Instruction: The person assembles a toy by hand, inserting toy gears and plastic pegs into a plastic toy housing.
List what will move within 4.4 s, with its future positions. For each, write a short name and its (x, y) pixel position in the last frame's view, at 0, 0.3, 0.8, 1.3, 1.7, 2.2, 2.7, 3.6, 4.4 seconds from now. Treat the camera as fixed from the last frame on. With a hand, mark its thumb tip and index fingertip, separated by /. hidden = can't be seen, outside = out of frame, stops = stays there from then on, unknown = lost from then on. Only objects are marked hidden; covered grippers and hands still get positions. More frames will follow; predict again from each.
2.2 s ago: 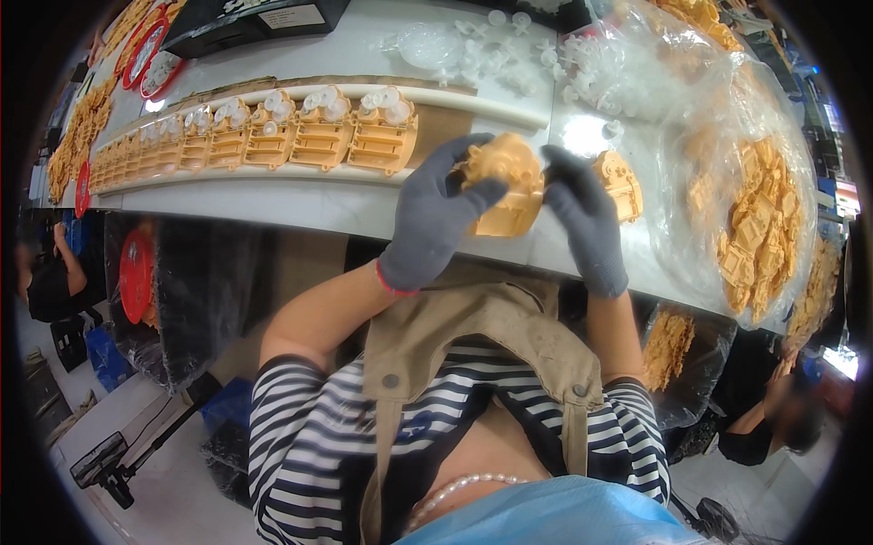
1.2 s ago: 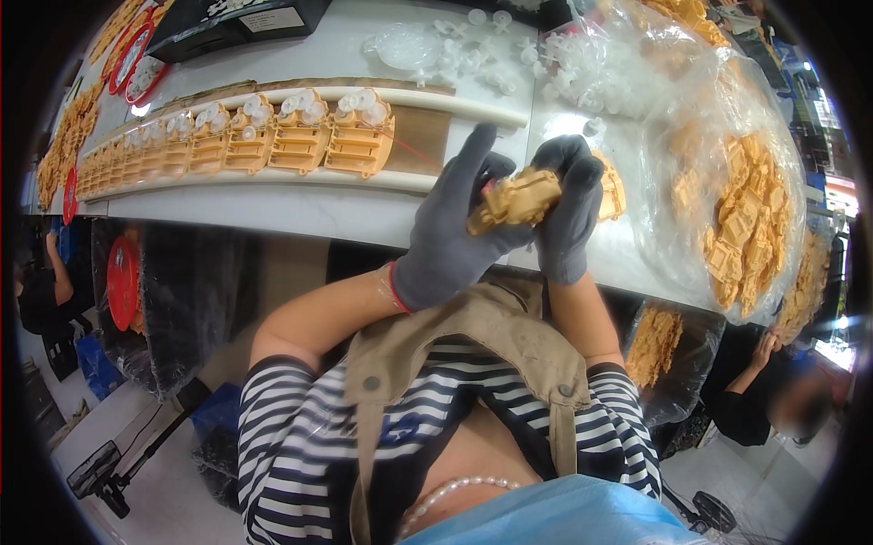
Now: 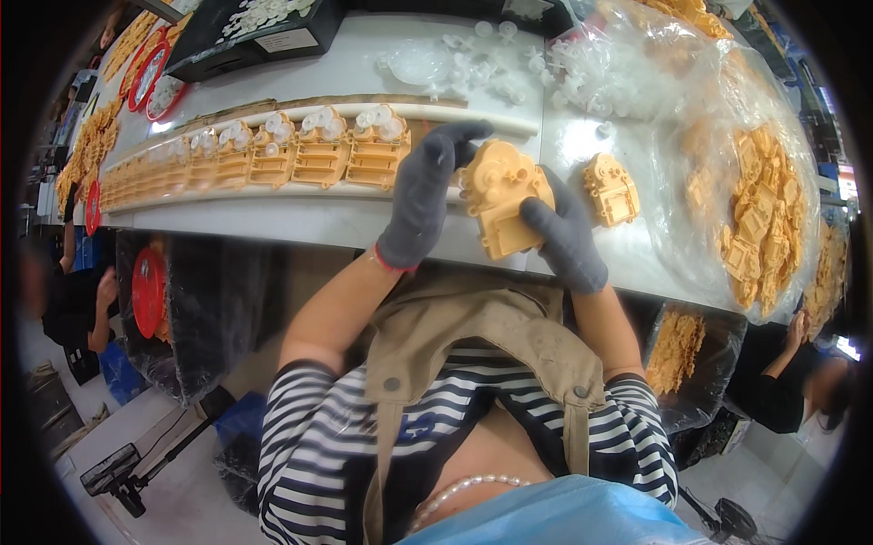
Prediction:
orange assembled toy housing: (506, 196) (552, 183) (565, 192) (533, 198) (529, 206) (535, 229) (549, 215) (574, 226) (591, 192)
left hand: (464, 151)/(477, 129) (489, 157)/(492, 115) (500, 174)/(504, 112) (497, 149)/(472, 81) (528, 211)/(521, 145) (529, 244)/(537, 194) (547, 227)/(548, 169) (565, 245)/(578, 184) (582, 194)/(572, 161)
right hand: (519, 198)/(505, 170) (587, 178)/(524, 169) (598, 181)/(531, 167) (565, 196)/(521, 161) (537, 226)/(548, 171) (533, 258)/(557, 195) (579, 207)/(577, 185) (631, 192)/(598, 203) (591, 214)/(605, 181)

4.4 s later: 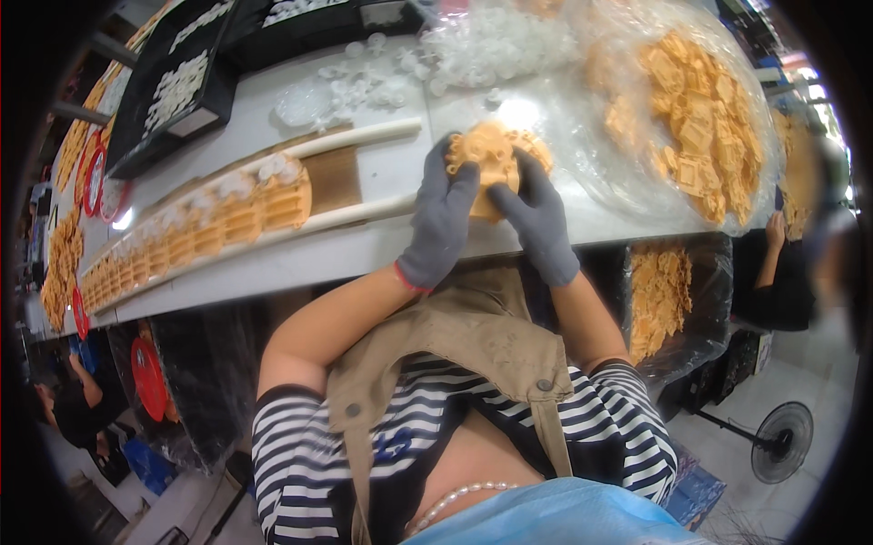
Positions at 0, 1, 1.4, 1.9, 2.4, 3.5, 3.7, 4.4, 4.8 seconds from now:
orange assembled toy housing: (488, 163) (481, 121) stops
orange housing half with white gears: (285, 191) (300, 190) (310, 184) (310, 184) (386, 179) (406, 185) (411, 190) (415, 194) (431, 190)
orange housing cover: hidden hidden (633, 125) (396, 162) (394, 158) (445, 167) (451, 166) (418, 182) (431, 184)
left hand: (471, 169)/(458, 141) (347, 190)/(288, 154) (342, 235)/(303, 207) (346, 192)/(329, 160) (365, 158)/(379, 155) (373, 156)/(400, 143) (382, 166)/(404, 152) (391, 157)/(413, 151) (430, 181)/(421, 153)
right hand: (492, 184)/(502, 147) (672, 158)/(673, 154) (653, 153)/(646, 145) (421, 154)/(430, 169) (413, 152)/(423, 167) (474, 155)/(470, 177) (475, 158)/(474, 178) (444, 180)/(452, 194) (471, 163)/(463, 177)

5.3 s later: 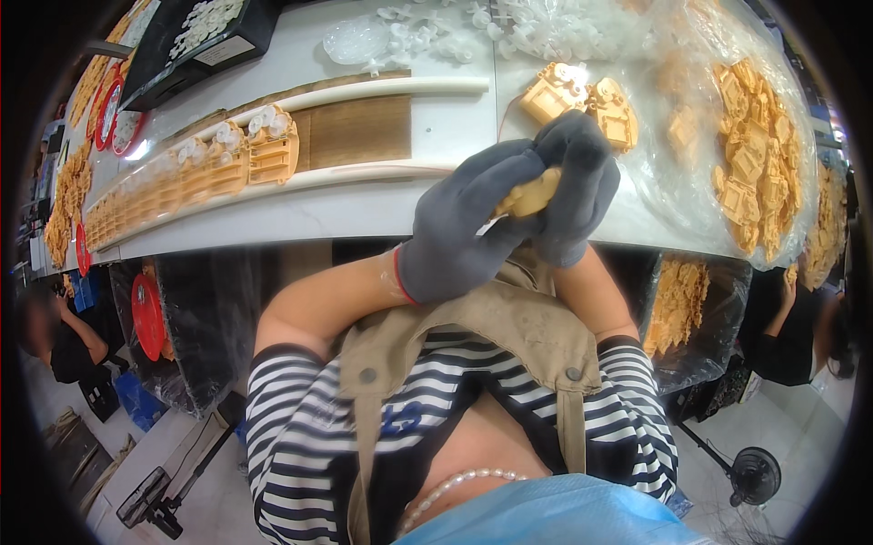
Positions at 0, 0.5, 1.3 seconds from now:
orange housing half with white gears: (525, 199) (462, 156) (508, 193)
orange housing cover: (527, 195) (461, 149) (511, 192)
left hand: (529, 210)/(532, 152) (453, 171)/(417, 84) (514, 208)/(515, 168)
right hand: (596, 138)/(543, 151) (547, 175)/(498, 117) (501, 225)/(546, 177)

